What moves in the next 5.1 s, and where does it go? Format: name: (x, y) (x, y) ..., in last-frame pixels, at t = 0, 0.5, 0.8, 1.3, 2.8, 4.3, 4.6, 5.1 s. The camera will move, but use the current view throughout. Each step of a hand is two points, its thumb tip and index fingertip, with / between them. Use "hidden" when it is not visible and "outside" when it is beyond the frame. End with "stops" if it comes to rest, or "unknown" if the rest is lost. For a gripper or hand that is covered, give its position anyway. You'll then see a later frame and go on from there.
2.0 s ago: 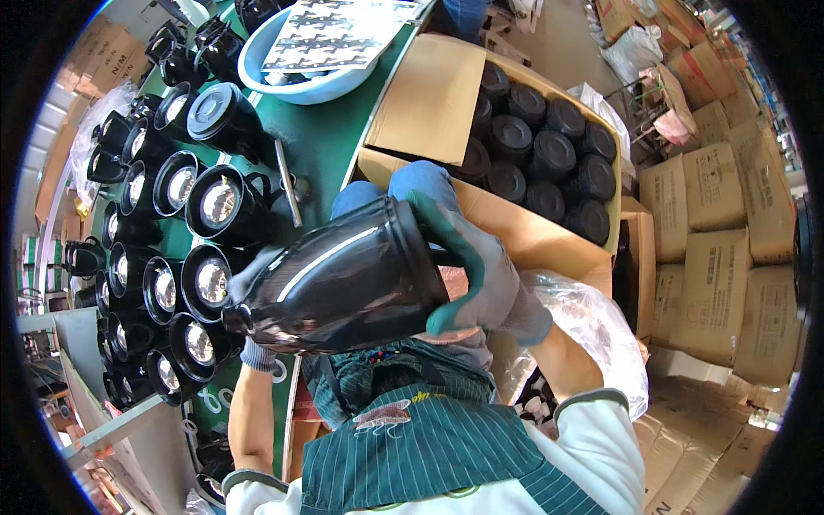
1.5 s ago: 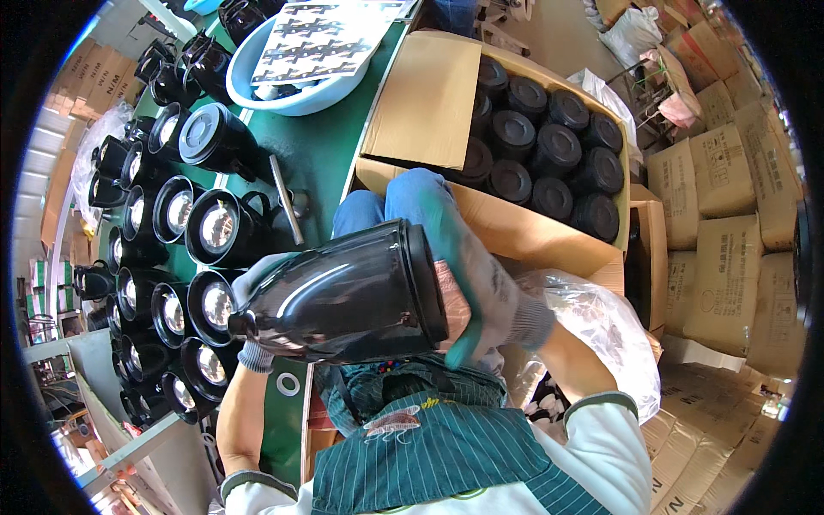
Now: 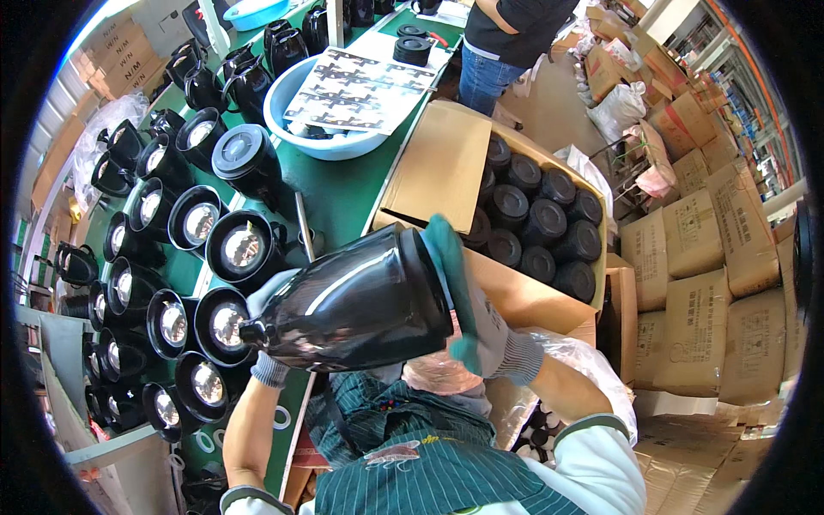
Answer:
black thermos jug: (350, 304) (356, 308) (375, 310) (426, 311) (430, 289) (379, 291) (227, 178) (211, 72)
round black base cap: (431, 286) (430, 277) (467, 288) hidden hidden hidden hidden hidden
left hand: (314, 297)/(310, 276) (302, 302)/(287, 272) (313, 286)/(302, 256) (426, 326)/(433, 240) (415, 353)/(356, 227) (250, 271)/(261, 246) (142, 193)/(136, 168) (202, 58)/(204, 46)
right hand: (444, 319)/(435, 244) (448, 300)/(442, 249) (481, 304)/(465, 243) (485, 288)/(464, 263) (484, 284)/(460, 262) (480, 306)/(476, 221) (371, 222)/(367, 191) (329, 215)/(326, 195)

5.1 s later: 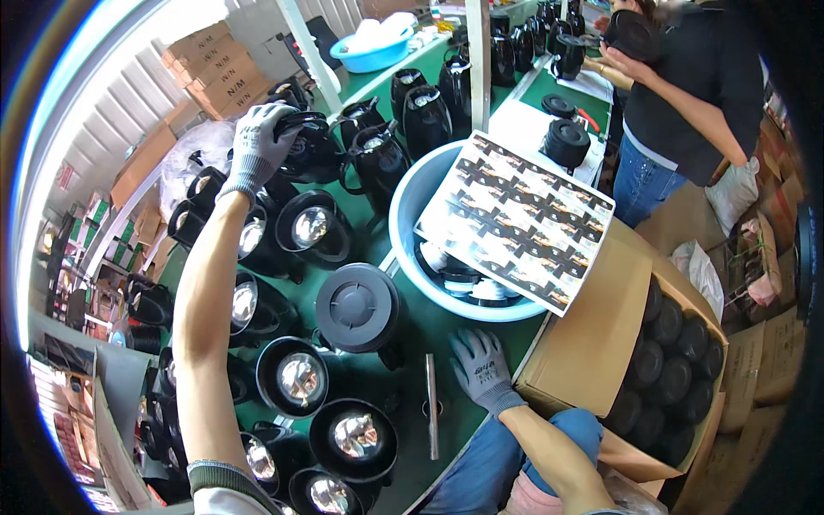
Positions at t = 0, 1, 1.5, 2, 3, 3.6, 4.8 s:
black thermos jug: (306, 149) (321, 213) (321, 213) hidden hidden hidden hidden
black thermos jug: (315, 232) (247, 187) outside outside (488, 491) outside outside
round black base cap: hidden hidden hidden hidden (621, 480) outside outside
left hand: (291, 128)/(292, 110) (239, 241)/(234, 212) outside (461, 511)/(464, 473) (460, 501)/(474, 473) outside/(483, 509) outside/(453, 513)
right hand: (455, 361)/(455, 336) (472, 353)/(472, 336) outside outside (590, 509)/(647, 447) outside outside

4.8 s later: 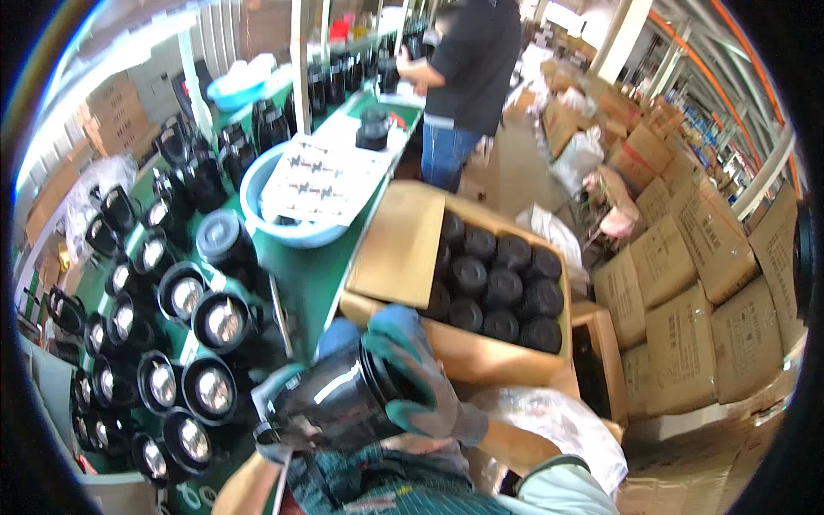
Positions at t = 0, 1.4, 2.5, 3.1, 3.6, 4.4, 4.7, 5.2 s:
black thermos jug: (332, 399) (323, 393) (328, 385) (339, 395) (338, 392) (373, 380) (347, 363) (373, 343)
round black base cap: (389, 382) (390, 366) (392, 375) (411, 384) hidden hidden hidden hidden
left hand: (312, 395)/(298, 368) (271, 387)/(265, 361) (283, 383)/(284, 362) (288, 378)/(291, 360) (296, 371)/(304, 344) (288, 364)/(297, 333) (270, 357)/(272, 333) (344, 409)/(279, 301)
right hand: (388, 407)/(380, 333) (386, 372)/(381, 329) (414, 431)/(401, 331) (408, 449)/(408, 336) (411, 368)/(392, 352) (441, 351)/(418, 335) (421, 343)/(400, 327) (409, 318)/(386, 305)

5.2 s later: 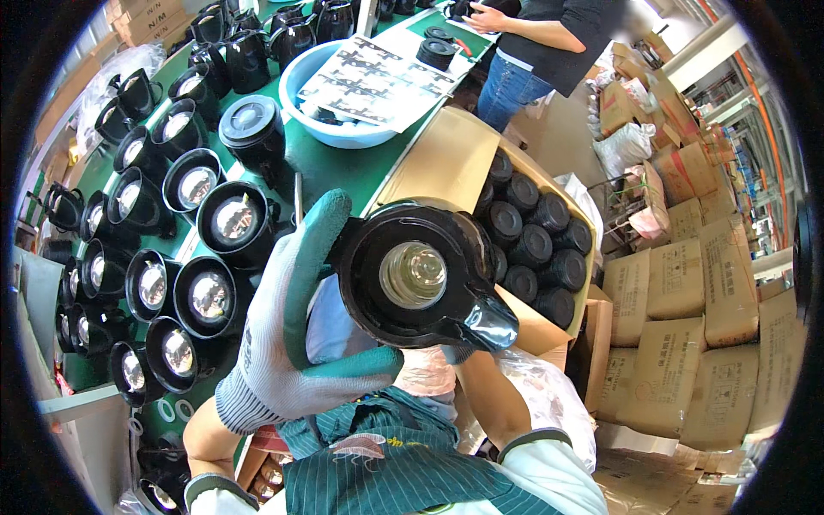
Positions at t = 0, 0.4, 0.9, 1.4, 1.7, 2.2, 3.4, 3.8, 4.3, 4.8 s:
black thermos jug: (418, 274) (437, 278) (411, 300) (368, 291) (333, 241) (243, 45) hidden hidden hidden hidden
black thermos jug: (196, 93) (196, 93) (196, 93) (196, 93) (196, 93) hidden (207, 82) (380, 287) (337, 319) (329, 335)
left hand: (388, 360)/(333, 203) (394, 376)/(353, 268) (364, 354)/(365, 318) (263, 262)/(261, 204) (241, 222)/(214, 148) (250, 31)/(236, 8) (148, 121)/(158, 83) (293, 281)/(297, 228) (318, 316)/(315, 285) (323, 326)/(331, 304)
right hand: (451, 253)/(428, 232) (459, 266)/(434, 243) (448, 265)/(422, 241) (460, 269)/(438, 232) (421, 235)/(394, 202) (320, 202)/(318, 183) (310, 179)/(318, 103) (439, 348)/(459, 309) (460, 361)/(463, 327) (544, 305)/(583, 281)

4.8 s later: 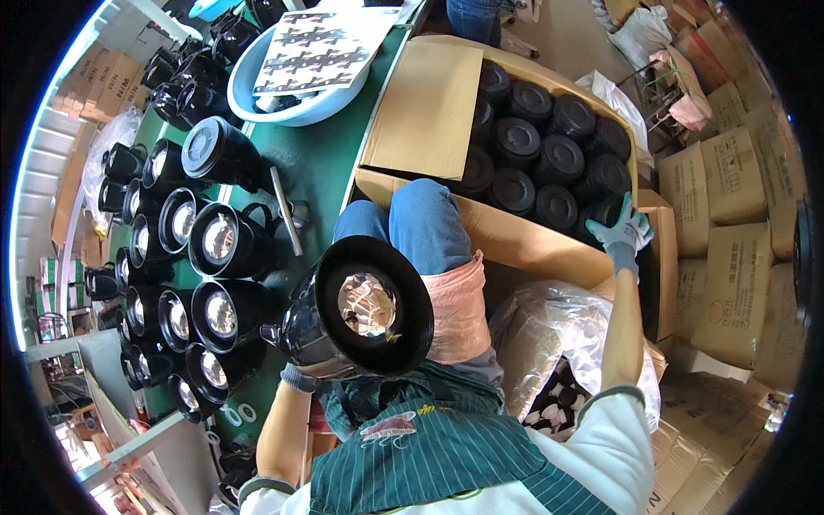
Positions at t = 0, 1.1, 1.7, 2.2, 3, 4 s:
black thermos jug: (354, 313) (371, 332) (351, 311) (332, 312) (320, 309) (329, 303)
round black base cap: (601, 221) (408, 351) (411, 299) (375, 317) (328, 348) (401, 304)
left hand: (330, 313)/(338, 286) (321, 315)/(345, 305) (289, 312)/(280, 289) (273, 317)/(259, 290) (262, 312)/(256, 287) (253, 321)/(237, 285)
right hand: (587, 229)/(628, 193) (426, 418)/(388, 325) (423, 345)/(414, 238) (396, 336)/(387, 245) (387, 395)/(349, 260) (418, 310)/(401, 245)

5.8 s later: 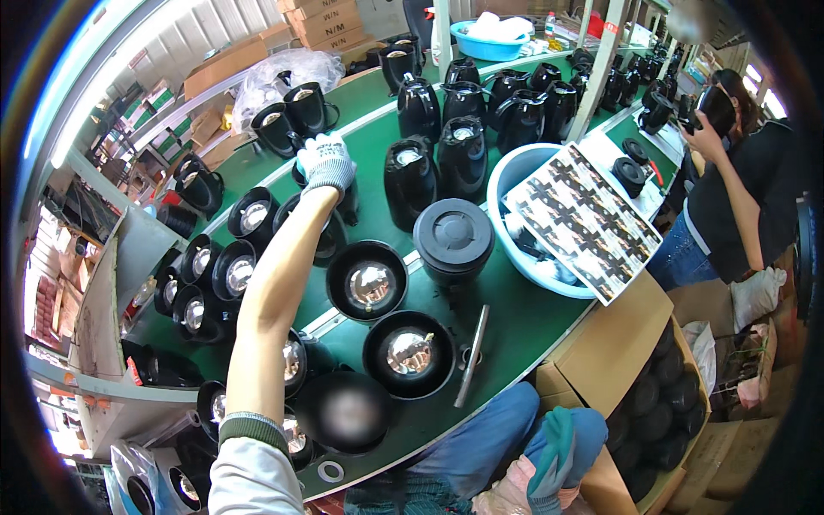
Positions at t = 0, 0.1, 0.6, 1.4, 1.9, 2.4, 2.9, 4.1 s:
black thermos jug: (330, 180) (329, 178) (337, 117) (480, 469) (449, 451) (433, 445) (451, 488) (480, 491)
round black base cap: (628, 455) (628, 455) (628, 455) (628, 455) (627, 452) (564, 502) outside (555, 493)
left hand: (349, 158)/(333, 140) (335, 167)/(334, 158) (284, 179)/(305, 139) (455, 465)/(471, 434) (455, 465)/(466, 434) (446, 459)/(459, 433) (424, 469)/(434, 452) (449, 493)/(459, 474)
right hand: (536, 450)/(553, 417) (530, 453)/(545, 420) (515, 464)/(571, 407) outside (595, 433)/(638, 413) outside/(615, 466) outside/(548, 488) (558, 505)/(567, 461)

